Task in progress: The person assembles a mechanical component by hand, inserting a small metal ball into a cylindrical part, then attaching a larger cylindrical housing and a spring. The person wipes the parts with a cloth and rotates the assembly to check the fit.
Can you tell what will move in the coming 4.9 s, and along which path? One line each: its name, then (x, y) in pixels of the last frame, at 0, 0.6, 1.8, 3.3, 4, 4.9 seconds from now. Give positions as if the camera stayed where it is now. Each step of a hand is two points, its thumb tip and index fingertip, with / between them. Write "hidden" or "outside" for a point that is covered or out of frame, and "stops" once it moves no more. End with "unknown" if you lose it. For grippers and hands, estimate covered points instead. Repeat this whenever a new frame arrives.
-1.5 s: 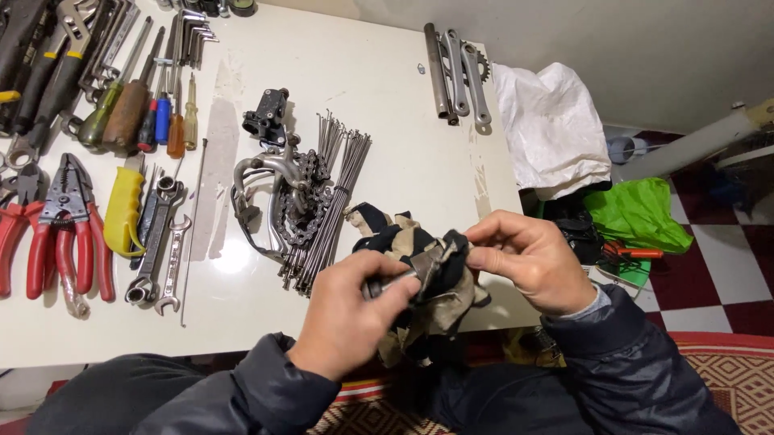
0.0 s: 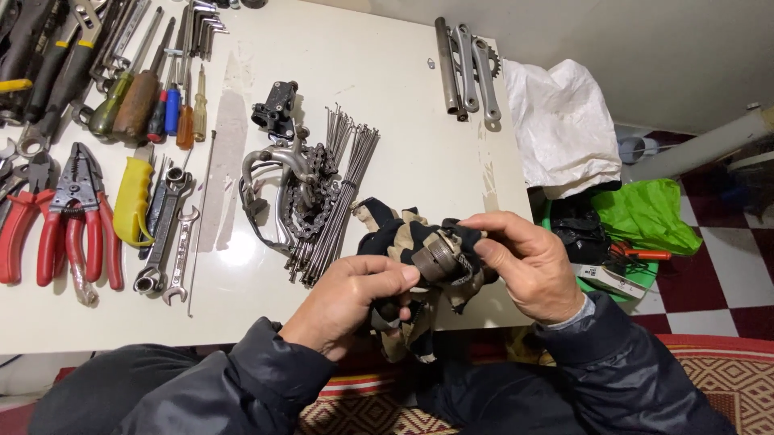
cylindrical metal hub assembly: (431, 262) (426, 259) (413, 259) (34, 174) (182, 207) (371, 219)
black and beige cloth: (421, 280) (426, 291) (425, 284) (401, 284) stops
dark socket wrench: (163, 232) (163, 232) (163, 232) hidden (231, 294) (462, 233)
left hand: (415, 275)/(418, 284) (413, 275)/(401, 263) (400, 274)/(397, 276) (18, 206)/(58, 207) (167, 229)/(191, 248) (354, 237)/(357, 245)
right hand: (480, 238)/(469, 220) (471, 246)/(455, 233) (495, 200)/(492, 207) (197, 261)/(194, 230) (221, 278)/(225, 241) (459, 215)/(440, 157)

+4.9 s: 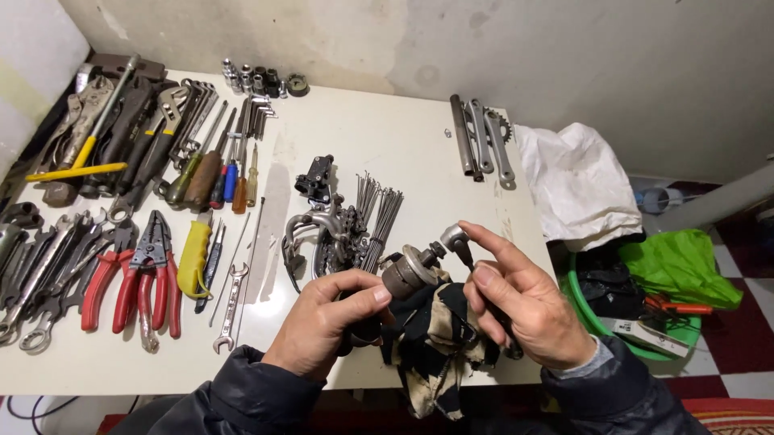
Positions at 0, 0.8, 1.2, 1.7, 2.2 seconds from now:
cylindrical metal hub assembly: (402, 277) (405, 290) (405, 290) (406, 289) (410, 294)
right hand: (479, 273)/(461, 222) (471, 297)/(458, 238) (483, 276)/(473, 225) (482, 283)/(464, 238) (476, 288)/(465, 245)

